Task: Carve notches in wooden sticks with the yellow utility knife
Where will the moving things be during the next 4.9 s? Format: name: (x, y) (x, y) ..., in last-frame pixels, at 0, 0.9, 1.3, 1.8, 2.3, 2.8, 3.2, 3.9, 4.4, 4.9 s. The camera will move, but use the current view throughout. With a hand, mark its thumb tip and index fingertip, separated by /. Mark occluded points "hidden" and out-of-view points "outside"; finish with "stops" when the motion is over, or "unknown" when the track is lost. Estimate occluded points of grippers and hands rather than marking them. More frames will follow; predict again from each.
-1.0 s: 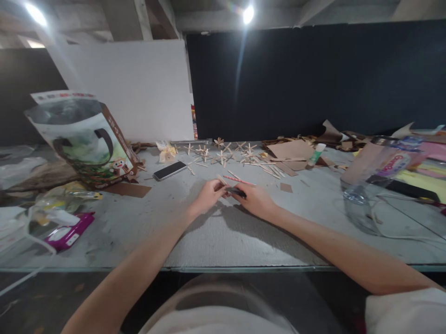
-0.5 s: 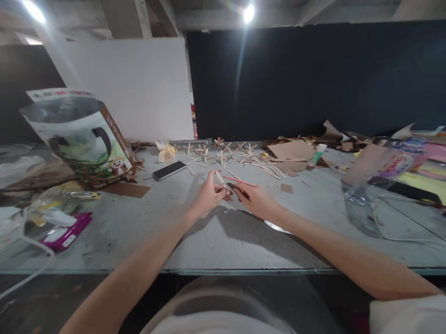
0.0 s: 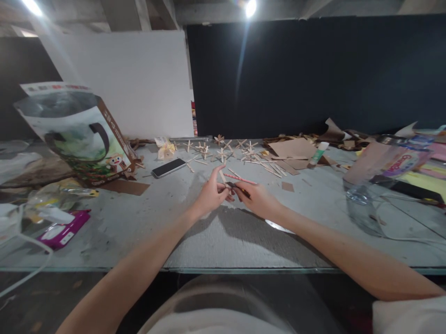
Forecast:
yellow and black utility knife: (246, 195) (248, 197) (250, 208) (251, 207) (250, 208) (255, 202) (247, 202) stops
left hand: (234, 190)/(225, 167) (229, 193)/(230, 170) (228, 192)/(231, 172) (227, 192)/(230, 170) (228, 193)/(231, 171) (222, 189)/(225, 169) (229, 185)/(222, 163) (230, 189)/(229, 168) (229, 192)/(231, 178) (228, 193)/(232, 179)
right hand: (234, 190)/(235, 197) (234, 191)/(233, 199) (231, 193)/(234, 200) (230, 189)/(234, 195) (231, 192)/(233, 199) (236, 183)/(232, 189) (233, 188)/(239, 199) (232, 191)/(238, 202) stops

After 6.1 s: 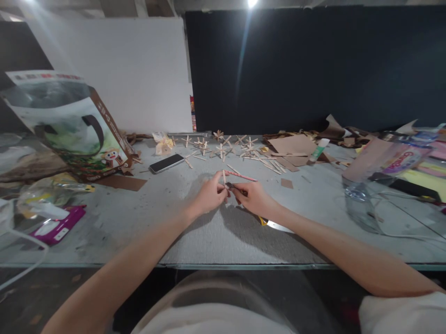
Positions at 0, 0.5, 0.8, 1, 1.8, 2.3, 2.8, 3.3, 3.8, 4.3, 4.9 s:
yellow and black utility knife: (247, 199) (248, 206) (248, 206) (247, 206) (247, 205) (246, 206) (246, 186) (246, 186) (246, 187) stops
small wooden stick: (224, 180) (225, 180) (225, 180) (225, 180) (225, 180) (219, 172) (223, 182) (229, 186) stops
left hand: (228, 191)/(232, 177) (227, 190)/(229, 182) (227, 189)/(229, 181) (228, 189)/(231, 179) (222, 191)/(230, 179) (220, 179)/(221, 179) (226, 180)/(227, 184) (230, 189)/(235, 189) (231, 194)/(233, 194) stops
right hand: (232, 190)/(236, 202) (230, 191)/(236, 201) (230, 190)/(235, 201) (231, 191)/(237, 202) (231, 192)/(238, 204) (227, 192)/(235, 202) (235, 184)/(236, 188) stops

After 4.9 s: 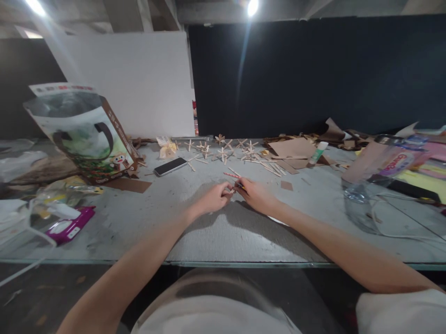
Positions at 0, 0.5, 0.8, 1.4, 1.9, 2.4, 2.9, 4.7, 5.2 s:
yellow and black utility knife: (244, 189) (243, 188) (244, 188) (247, 188) (249, 194) (248, 195) (247, 194) (240, 202) (240, 202)
small wooden stick: (231, 189) (232, 184) (231, 182) (227, 176) (227, 177) (227, 178) (228, 180) (222, 180) (221, 181)
left hand: (233, 197)/(234, 196) (231, 192)/(232, 191) (233, 192)/(231, 189) (235, 188)/(229, 184) (234, 185)/(227, 184) (235, 186)/(228, 185) (232, 189)/(229, 186) (220, 186)/(223, 185) (220, 187)/(223, 186)
right hand: (236, 188)/(236, 190) (233, 189)/(233, 191) (235, 186)/(234, 187) (236, 182)/(236, 181) (235, 186)/(232, 192) (236, 187)/(235, 194) (235, 187)/(234, 196) (165, 314)/(185, 294) (150, 304)/(169, 303)

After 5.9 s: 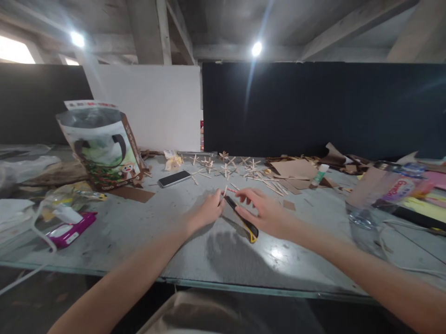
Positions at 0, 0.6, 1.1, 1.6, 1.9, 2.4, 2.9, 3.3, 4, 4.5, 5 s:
yellow and black utility knife: (241, 216) (237, 206) (241, 202) (241, 204) (241, 203) (241, 204) (235, 212) (243, 201) stops
small wooden stick: (224, 194) (222, 185) (222, 183) (222, 185) (222, 184) (221, 185) (220, 184) (218, 182) (220, 181) (223, 184) (225, 184)
left hand: (224, 200)/(226, 200) (225, 193)/(226, 190) (226, 193)/(225, 184) (224, 195)/(224, 185) (225, 195)/(225, 186) (226, 195)/(224, 186) (228, 193)/(222, 185) (228, 187)/(221, 179) (229, 189)/(221, 188) (227, 193)/(225, 188) (225, 194)/(226, 189)
right hand: (237, 212)/(235, 208) (237, 213)/(232, 206) (242, 209)/(235, 192) (242, 210)/(233, 197) (241, 209)/(234, 196) (237, 209)/(232, 199) (234, 211)/(228, 201) (241, 205)/(236, 191) stops

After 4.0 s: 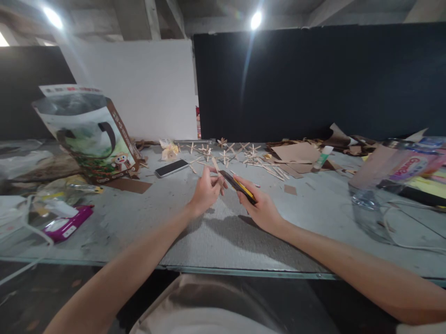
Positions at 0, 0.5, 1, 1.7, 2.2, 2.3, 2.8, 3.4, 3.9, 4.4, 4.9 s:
left hand: (226, 176)/(218, 175) (224, 180)/(222, 175) (222, 182)/(223, 176) stops

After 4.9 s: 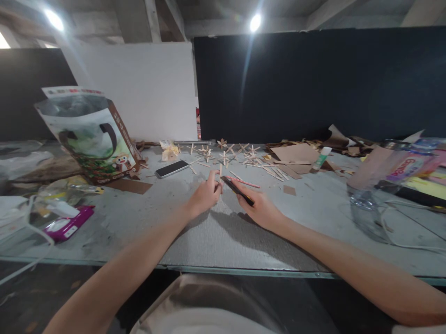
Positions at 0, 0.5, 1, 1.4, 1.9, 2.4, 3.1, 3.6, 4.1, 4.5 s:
left hand: (221, 184)/(222, 175) (222, 184)/(219, 168) (222, 185)/(219, 166) (221, 186)/(217, 161) (221, 186)/(218, 161) (222, 186)/(219, 161) (223, 185)/(217, 161) (222, 184)/(216, 160) (221, 181)/(216, 158) (219, 180)/(214, 157)

